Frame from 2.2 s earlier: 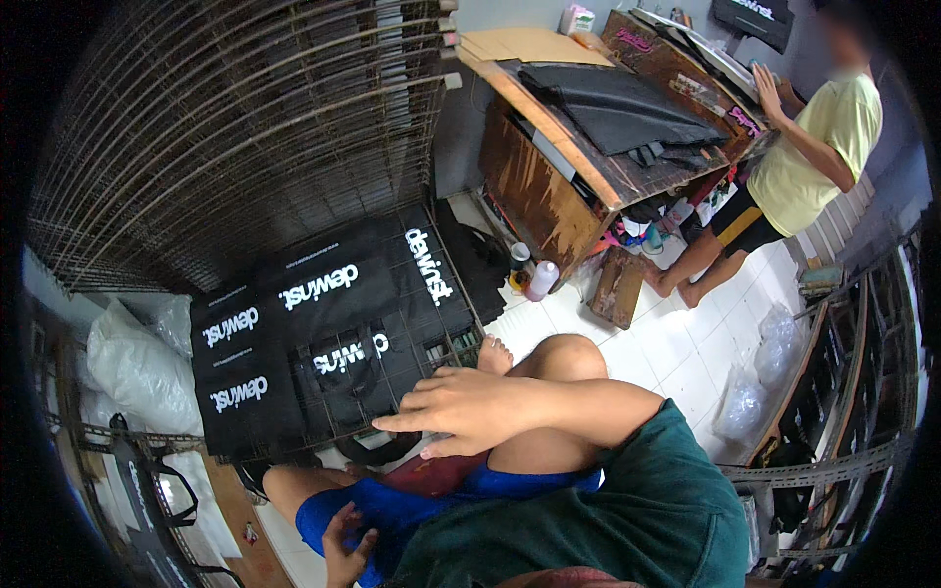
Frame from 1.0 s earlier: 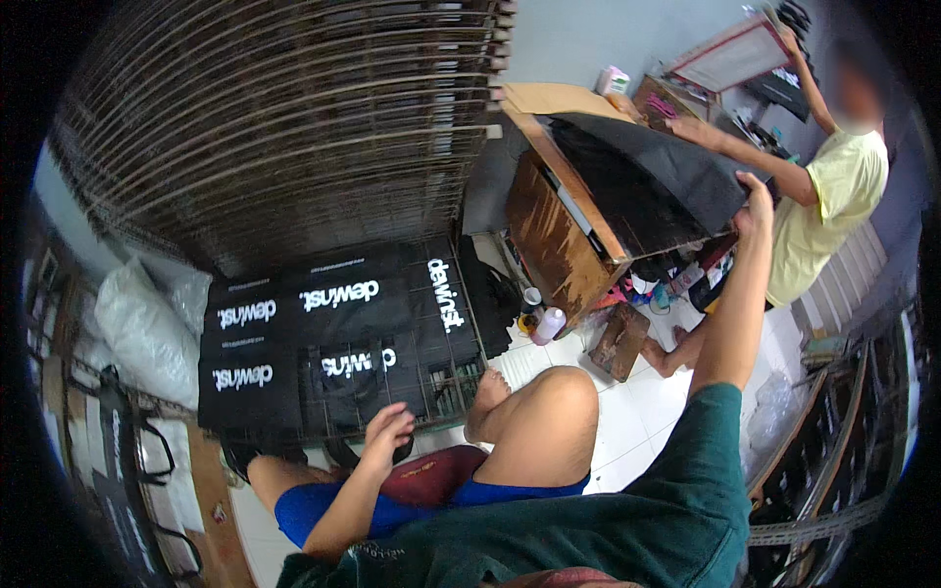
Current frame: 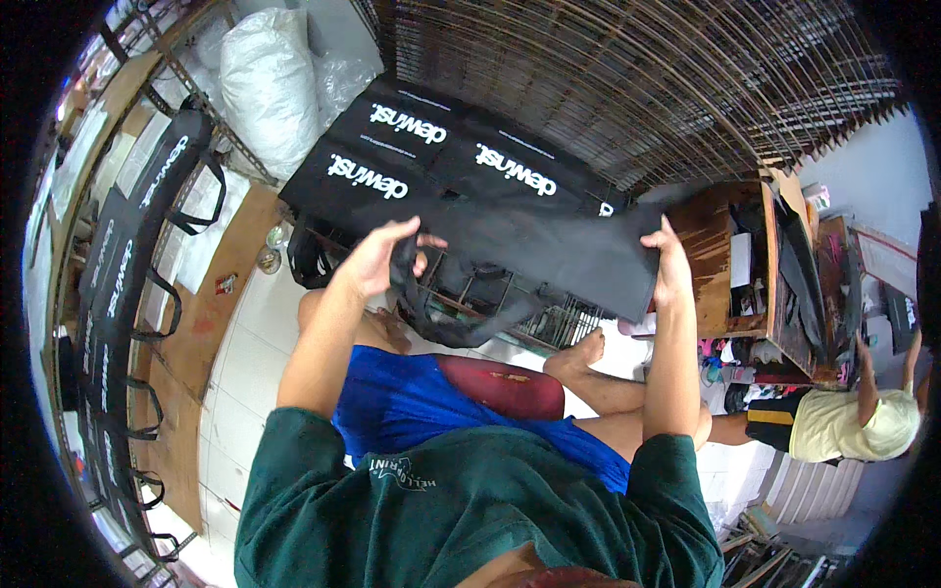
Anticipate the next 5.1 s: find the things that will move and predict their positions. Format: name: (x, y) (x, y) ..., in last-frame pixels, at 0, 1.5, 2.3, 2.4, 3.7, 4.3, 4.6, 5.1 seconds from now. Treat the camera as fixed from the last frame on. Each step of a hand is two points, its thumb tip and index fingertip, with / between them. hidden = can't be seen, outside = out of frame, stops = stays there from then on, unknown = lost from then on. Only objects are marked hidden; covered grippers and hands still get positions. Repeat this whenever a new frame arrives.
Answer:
black dewinst tote bag: (529, 250) (478, 240) (480, 246) (479, 246) (480, 236) stops
plain black tote bag: (798, 268) (798, 268) hidden hidden (805, 277) (798, 297) (799, 301) (785, 285)
left hand: (414, 221)/(433, 240) (420, 286)/(389, 266) (410, 293)/(378, 272) (409, 294)/(378, 272) (488, 344)/(483, 318) (570, 333)/(566, 307) (585, 343)/(584, 316) (537, 350)/(532, 328)
right hand: (648, 243)/(642, 210) (545, 286)/(561, 275) (547, 293)/(559, 280) (547, 293)/(559, 281) (771, 265)/(786, 265) (830, 305)/(836, 294) (781, 327)/(794, 314) (778, 266)/(791, 271)

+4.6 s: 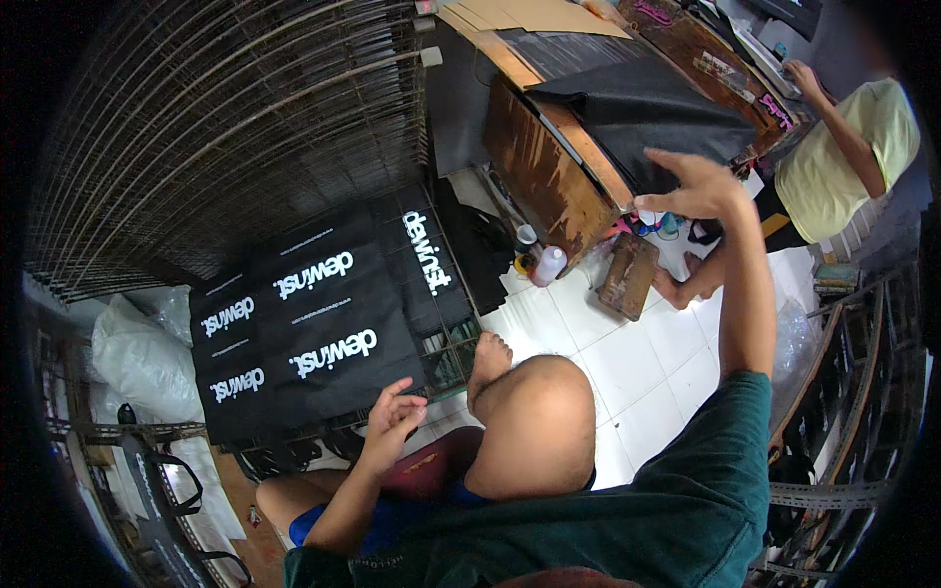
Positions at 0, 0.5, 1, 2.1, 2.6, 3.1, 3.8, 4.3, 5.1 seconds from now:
black dewinst tote bag: hidden hidden hidden (807, 274) (564, 292) (607, 332) (460, 401) (440, 258) (434, 257)
plain black tote bag: (647, 118) (633, 107) (616, 98) hidden hidden hidden hidden hidden hidden
left hand: (422, 412)/(411, 381) (399, 442)/(388, 422) (407, 449)/(395, 428) (398, 406)/(445, 256) (415, 491)/(370, 402) (560, 378)/(573, 322) (326, 401)/(321, 355) (373, 294)/(353, 276) (378, 294)/(369, 284)
right hand: (649, 176)/(656, 138) (601, 98)/(628, 86) (756, 88)/(737, 98) unknown

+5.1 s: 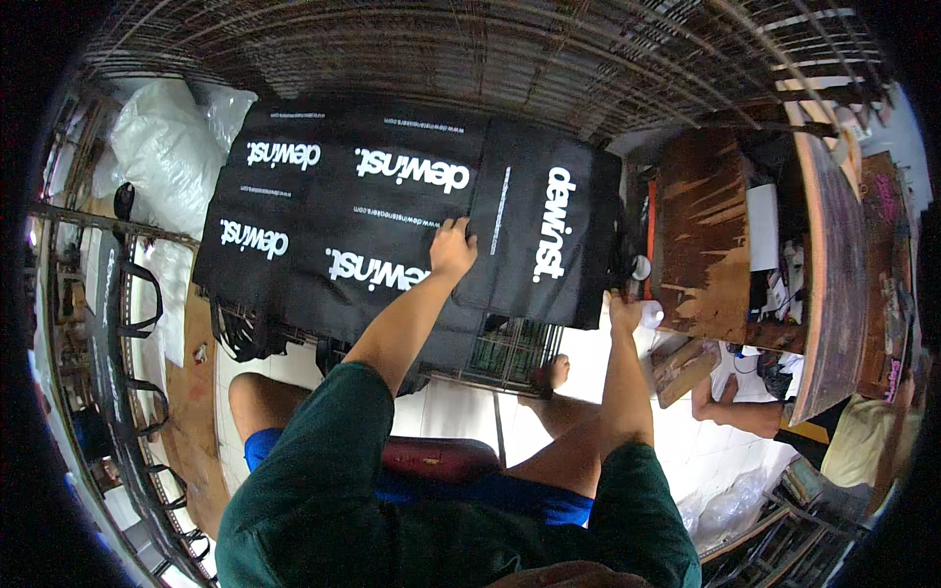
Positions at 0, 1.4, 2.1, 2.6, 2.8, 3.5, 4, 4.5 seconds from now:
black dewinst tote bag: (544, 228) (445, 267) hidden hidden hidden hidden hidden hidden
left hand: (471, 238)/(466, 220) (298, 536)/(292, 530) (202, 572)/(206, 567) outside outside unknown
right hand: (612, 292)/(624, 290) (428, 388)/(454, 381) (134, 411)/(135, 401) (193, 579)/(196, 580) outside outside unknown

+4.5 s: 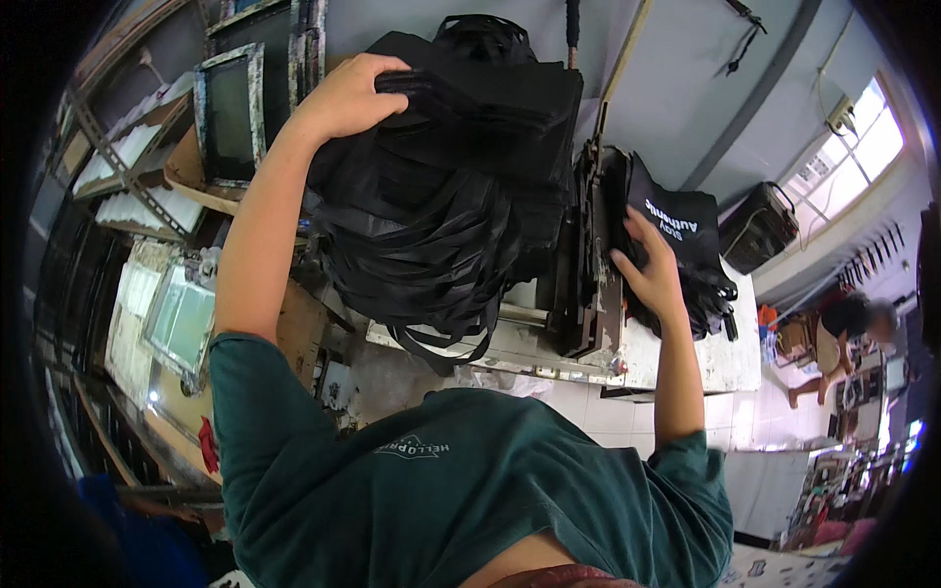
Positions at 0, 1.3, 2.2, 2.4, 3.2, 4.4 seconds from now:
bundle of black Stay Authentic tote bags: (448, 110) (419, 129) (407, 100) (398, 100) (323, 57) hidden
left hand: (396, 105)/(403, 77) (549, 206)/(548, 176) (517, 144)/(479, 95) (473, 127)/(449, 99) outside unknown
right hand: (618, 257)/(632, 209) (558, 164)/(522, 136) (487, 69)/(483, 84) (483, 76)/(475, 82) (520, 97)/(508, 102) (417, 146)/(405, 122)

